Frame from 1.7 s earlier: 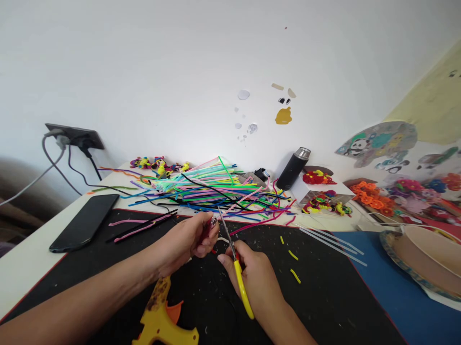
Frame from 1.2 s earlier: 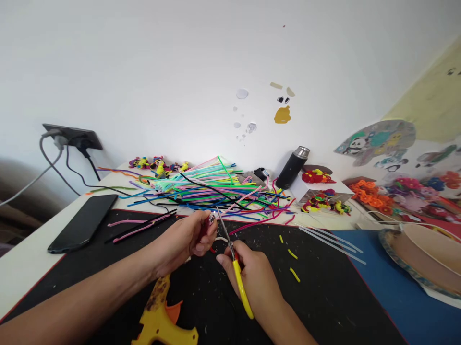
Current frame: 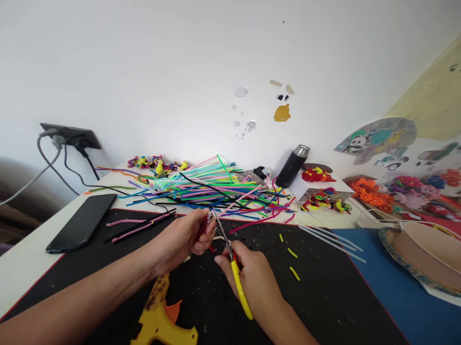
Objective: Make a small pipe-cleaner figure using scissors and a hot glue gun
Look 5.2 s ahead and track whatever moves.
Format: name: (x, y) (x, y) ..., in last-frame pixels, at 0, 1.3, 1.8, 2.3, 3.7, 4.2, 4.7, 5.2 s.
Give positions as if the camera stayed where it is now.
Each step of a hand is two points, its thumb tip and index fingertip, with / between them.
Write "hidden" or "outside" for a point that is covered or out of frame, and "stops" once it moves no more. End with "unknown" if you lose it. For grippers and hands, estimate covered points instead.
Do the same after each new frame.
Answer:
pink lighter: (203, 225) (202, 218) (195, 202) (188, 196) (189, 197) (193, 200) (193, 200) (198, 201)
left hand: (213, 212)/(206, 232) (215, 201)/(210, 224) (214, 207)/(210, 208) (210, 204)/(205, 200) (210, 207)/(206, 203) (212, 210)/(205, 211) (212, 209)/(205, 211) (212, 206)/(203, 215)
right hand: (219, 259)/(222, 261) (212, 258)/(220, 266) (217, 260)/(221, 271) (214, 262)/(220, 275) (210, 266)/(218, 277) (208, 264)/(216, 276) (210, 264)/(215, 277) (215, 256)/(219, 270)

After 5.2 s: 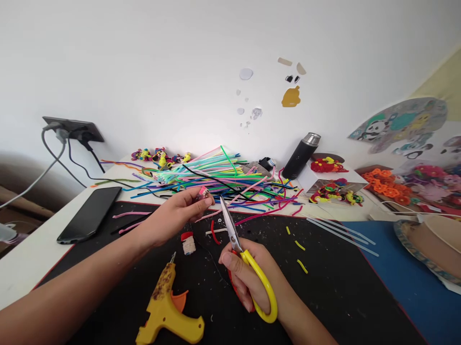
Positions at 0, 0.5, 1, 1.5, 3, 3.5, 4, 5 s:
scissors with yellow and red handles: (242, 256) (245, 255) (253, 252) (251, 252) (242, 258) stops
pink lighter: (202, 194) (206, 199) (206, 199) (206, 199) (201, 210) (201, 212) (201, 213) (197, 199)
left hand: (217, 198)/(207, 208) (219, 202)/(212, 214) (220, 204)/(212, 216) (218, 200)/(216, 215) (209, 200)/(199, 221) (210, 202)/(198, 222) (210, 204)/(201, 224) (205, 184)/(209, 208)
right hand: (221, 250)/(224, 263) (230, 247)/(224, 266) (256, 245)/(243, 270) (250, 245)/(239, 269) (231, 251)/(224, 274) stops

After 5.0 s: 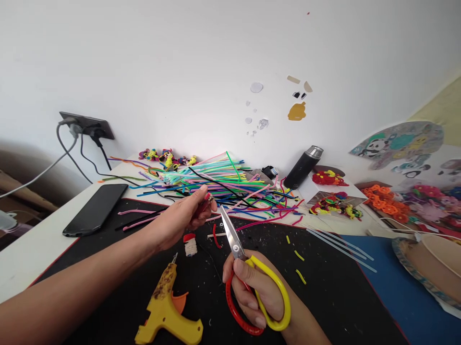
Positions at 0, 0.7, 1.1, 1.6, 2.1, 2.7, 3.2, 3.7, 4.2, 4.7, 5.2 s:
scissors with yellow and red handles: (243, 264) (241, 263) (238, 264) (237, 263) (237, 265) (234, 268) (242, 257) (257, 262) (240, 279) stops
pink lighter: (205, 201) (206, 194) (206, 195) (206, 197) (206, 201) (206, 204) (200, 191) (203, 203) (190, 214) (178, 219) (185, 220)
tiny black pipe-cleaner piece: hidden hidden hidden hidden hidden hidden hidden hidden (206, 224) (194, 235) (199, 234)
left hand: (214, 188)/(215, 211) (218, 193)/(206, 209) (226, 210)/(216, 206) (223, 209)/(215, 209) (222, 207)/(215, 209) (217, 208)/(214, 209) (218, 200)/(209, 206) (223, 212)/(211, 219) (209, 226)/(199, 233) (197, 236)/(191, 237) (204, 236)/(195, 235)
right hand: (234, 256)/(225, 280) (219, 257)/(224, 271) (216, 260)/(222, 273) (220, 259)/(218, 272) (228, 257)/(211, 272) (241, 283)/(206, 274) (226, 252)/(218, 258) (247, 271)/(254, 262) (236, 272)/(233, 275) (196, 239)/(202, 244) (197, 234)/(203, 240)

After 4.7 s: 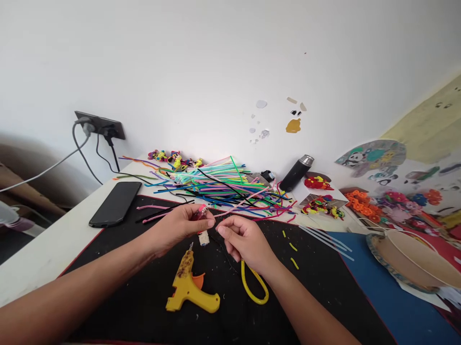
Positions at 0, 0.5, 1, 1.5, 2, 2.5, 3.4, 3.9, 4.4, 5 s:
pink lighter: (202, 211) (205, 212) (202, 214) (192, 202) (189, 200) (190, 204) (205, 228) (205, 232) (207, 239) (203, 229)
tiny black pipe-cleaner piece: (215, 223) (216, 224) (214, 224) (212, 230) (208, 234) (208, 235) (213, 237) (212, 239) (215, 238) (215, 235)
left hand: (221, 223)/(211, 226) (223, 224)/(212, 226) (218, 224)/(209, 228) (208, 205)/(198, 215) (204, 201)/(194, 213) (204, 206)/(196, 216) (213, 233)/(206, 240) (212, 237)/(206, 241) (207, 234)/(214, 239) (212, 232)/(209, 236)
right hand: (218, 226)/(219, 232) (216, 224)/(218, 230) (214, 225)/(215, 231) (216, 229)/(215, 236) (213, 232)/(210, 239) (213, 234)/(210, 241) (217, 239)/(212, 241) (215, 240)/(212, 244) (216, 235)/(215, 240) (217, 234)/(217, 237)

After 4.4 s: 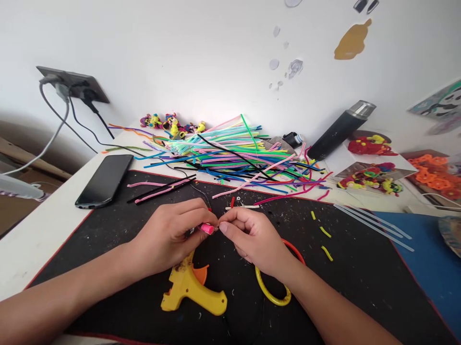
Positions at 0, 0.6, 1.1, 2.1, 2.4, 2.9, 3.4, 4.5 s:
pink lighter: (207, 229) (202, 216) (207, 221) (201, 207) (180, 182) (179, 189) hidden (184, 213)
tiny black pipe-cleaner piece: (218, 227) (218, 223) (218, 224) (222, 221) (229, 213) (225, 215) (224, 219) (240, 201)
left hand: (207, 224)/(216, 230) (214, 221)/(210, 225) (211, 223)/(211, 226) (210, 213)/(210, 208) (193, 190)/(197, 191) (197, 194)/(198, 204) (188, 185)/(181, 212) (191, 217)/(189, 213)
right hand: (219, 225)/(218, 229) (220, 223)/(221, 225) (218, 225)/(221, 227) (223, 221)/(225, 224) (228, 213)/(232, 216) (226, 216)/(228, 220) (225, 220)/(226, 223) (241, 201)/(243, 206)

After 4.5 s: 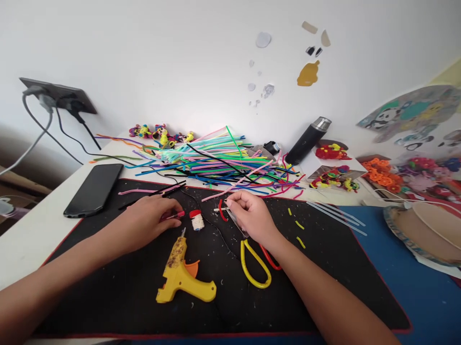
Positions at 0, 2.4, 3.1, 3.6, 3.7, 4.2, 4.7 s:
pink lighter: (176, 215) (165, 216) (165, 216) hidden hidden hidden hidden
yellow hot glue gun: (179, 276) (165, 275) (173, 217) (179, 201) (175, 200) (164, 216) (193, 216)
tiny black pipe-cleaner piece: (226, 201) (235, 207) (233, 209) (230, 210) (229, 211) stops
left hand: (183, 219)/(180, 216) (134, 312)/(186, 287) (161, 243)/(180, 224) (173, 231)/(171, 201) (180, 239)/(178, 202) (179, 232)/(160, 233) (190, 226)/(186, 224)
right hand: (227, 201)/(229, 206) (235, 206)/(238, 210) (234, 207)/(236, 212) (232, 209)/(234, 215) (231, 210)/(233, 216) stops

